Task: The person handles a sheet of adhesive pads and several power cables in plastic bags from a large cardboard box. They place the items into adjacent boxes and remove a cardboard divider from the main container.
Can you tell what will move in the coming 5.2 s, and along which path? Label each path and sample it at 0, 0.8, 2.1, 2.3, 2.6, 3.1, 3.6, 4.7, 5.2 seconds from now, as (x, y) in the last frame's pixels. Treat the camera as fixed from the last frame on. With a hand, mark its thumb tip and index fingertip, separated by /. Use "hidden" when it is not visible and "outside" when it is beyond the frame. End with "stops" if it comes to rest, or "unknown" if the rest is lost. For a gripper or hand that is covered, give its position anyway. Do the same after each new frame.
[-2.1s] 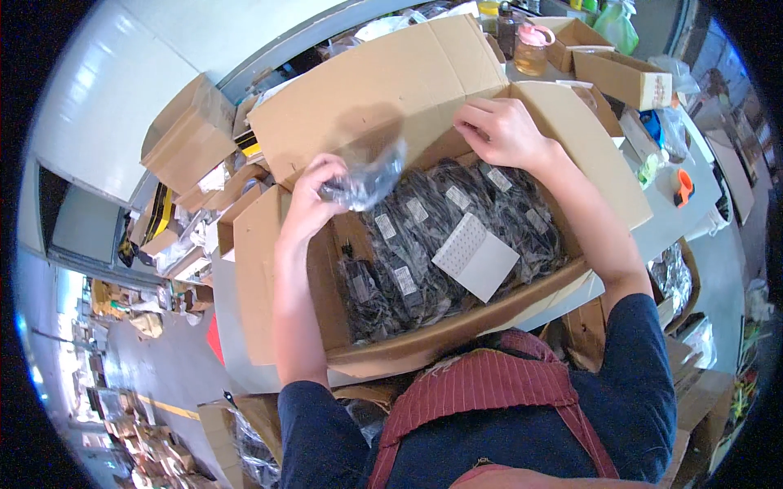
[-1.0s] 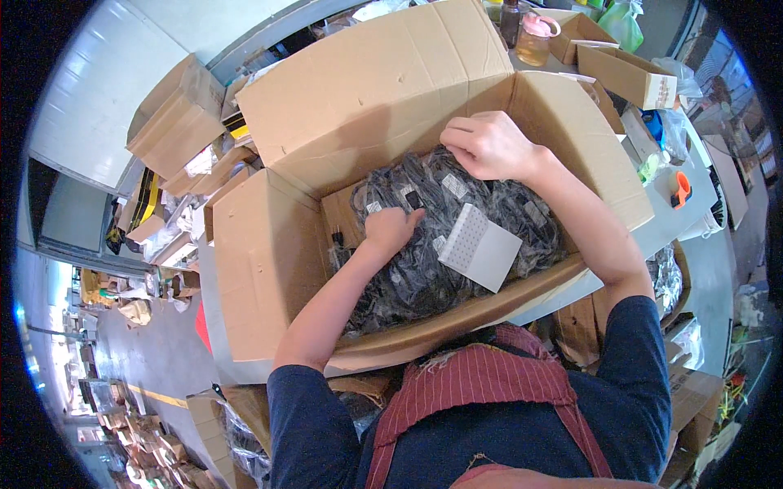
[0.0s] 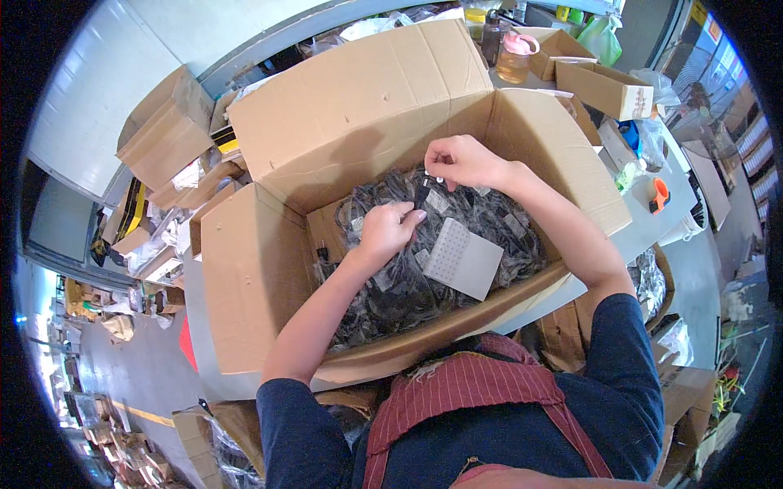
black power cable in clear bag: (401, 275) (404, 279) (399, 270) (377, 242) (252, 310) outside (238, 469) hidden hidden
black power cable in clear bag: (352, 314) (352, 314) (352, 314) (352, 314) (352, 314) (352, 314) (352, 314) (343, 302) (348, 291)
left hand: (423, 213)/(413, 220) (427, 213)/(416, 221) (424, 211)/(415, 221) (380, 183)/(379, 192) (132, 264)/(146, 247) outside outside (335, 256)/(323, 254) (329, 240)/(323, 239)
right hand: (432, 170)/(435, 170) (436, 188)/(440, 186) (452, 151)/(456, 149) (449, 140)/(459, 138) (446, 150)/(457, 144) (436, 173)/(442, 166) (438, 164)/(439, 159) (445, 173)/(439, 163) (439, 173)/(433, 159)

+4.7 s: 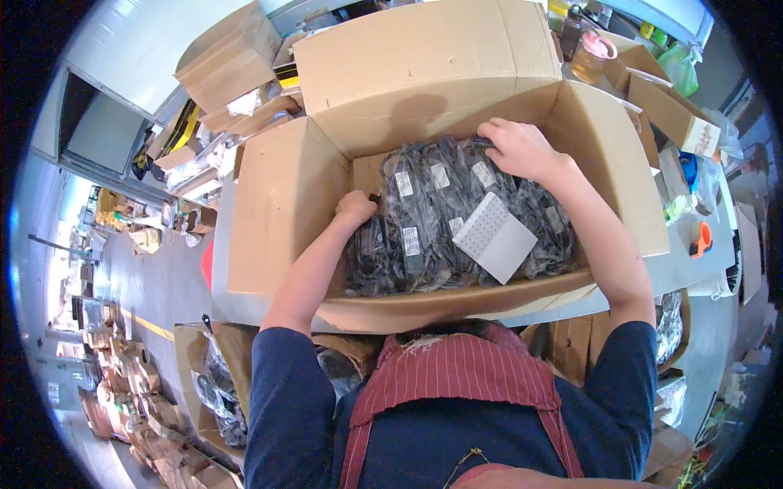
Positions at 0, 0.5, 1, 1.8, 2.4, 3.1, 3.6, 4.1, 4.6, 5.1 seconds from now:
black power cable in clear bag: (368, 254) (374, 242) (426, 239) (423, 243) (422, 242) (425, 226) (181, 311) (213, 355) hidden hidden
left hand: (371, 208)/(360, 204) (367, 189)/(362, 186) (437, 167)/(450, 175) (439, 168)/(452, 180) (438, 172)/(451, 180) (438, 171)/(455, 180) (129, 325)/(130, 305) (208, 360)/(206, 351) (224, 344)/(220, 336) (183, 376)/(191, 376)
right hand: (495, 148)/(491, 137) (489, 146)/(486, 131) (474, 132)/(474, 118) (461, 157)/(457, 146) (460, 156)/(470, 146) (462, 154)/(447, 139) (483, 136)/(470, 129) (478, 151)/(470, 150) (501, 145)/(494, 143) (511, 134)/(506, 130)

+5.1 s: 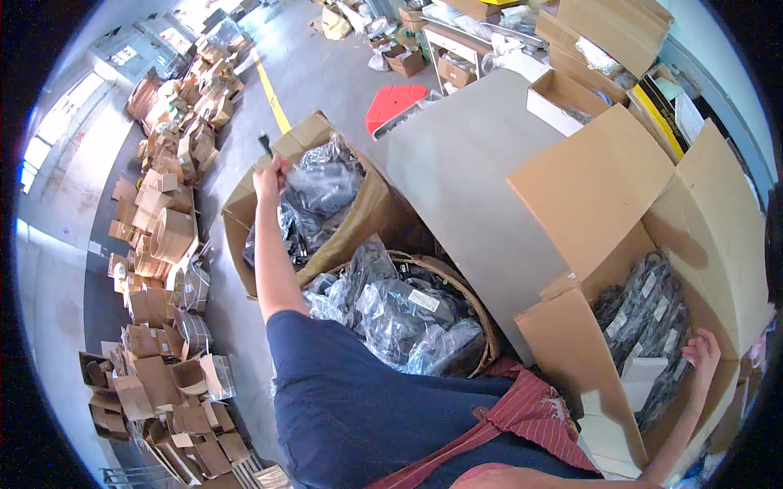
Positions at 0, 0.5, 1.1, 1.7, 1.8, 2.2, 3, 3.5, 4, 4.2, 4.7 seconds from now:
white sheet of adhesive pads: (641, 380) (641, 380) (635, 386) (688, 352) (693, 355) (687, 357) (675, 357) (673, 363) (673, 366) (674, 361) (670, 356)
left hand: (279, 155)/(286, 164) (341, 189)/(343, 191) (413, 65)/(421, 59) (683, 327)/(693, 297) (692, 323)/(698, 299) (692, 317)/(693, 308) (685, 322)/(686, 314) (687, 327)/(686, 321) (689, 325)/(688, 319) (689, 320)/(687, 315) (683, 312)/(680, 312)
right hand: (700, 339)/(699, 331) (699, 357)/(701, 348) (647, 363)/(651, 343) (698, 340)/(706, 326) (704, 340)/(712, 328) (697, 342)/(698, 337) (698, 342)/(702, 338) (695, 343)/(700, 338) (691, 347)/(699, 337) (693, 348)/(698, 340) (709, 363)/(717, 344)

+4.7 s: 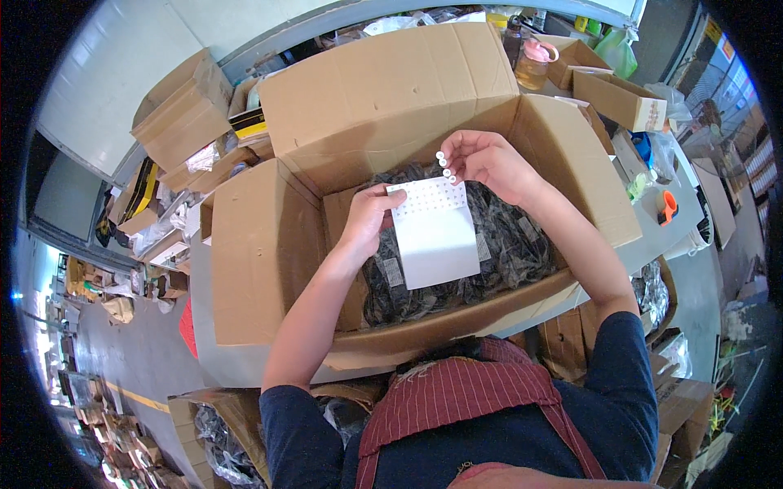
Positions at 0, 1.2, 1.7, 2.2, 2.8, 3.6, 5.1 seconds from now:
white sheet of adhesive pads: (434, 232) (471, 262) stops
black power cable in clear bag: hidden (369, 225) (379, 256) (379, 264) (391, 249) stops
small round white adhesive pads: (444, 165) (452, 142) (457, 117) (454, 127) (449, 127) stops
left hand: (405, 195)/(410, 194) (355, 197)/(331, 182) (346, 249)/(365, 247) (385, 211)/(387, 201) (449, 200)/(438, 189) stops
right hand: (469, 173)/(449, 158) (453, 149)/(432, 136) (476, 129)/(458, 111) (467, 137)/(451, 119) (464, 140)/(448, 122) (456, 141)/(448, 123) (459, 135)/(453, 118)

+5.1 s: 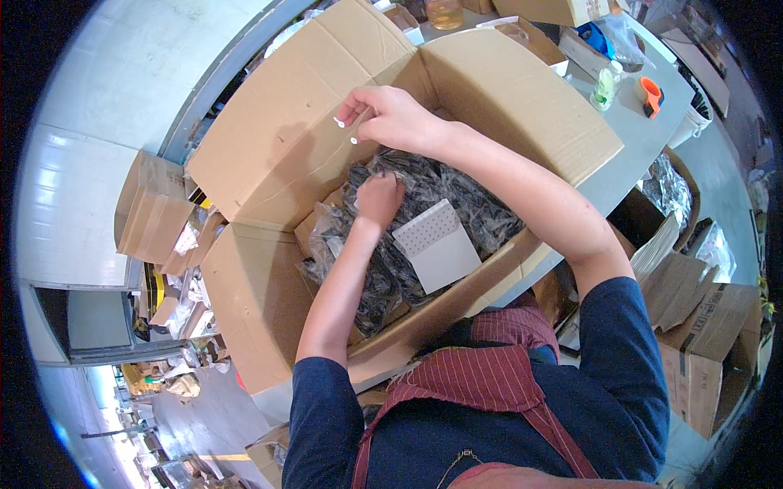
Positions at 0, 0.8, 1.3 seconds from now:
left hand: (401, 181)/(391, 183) (397, 182)/(387, 183) (370, 180)/(367, 183)

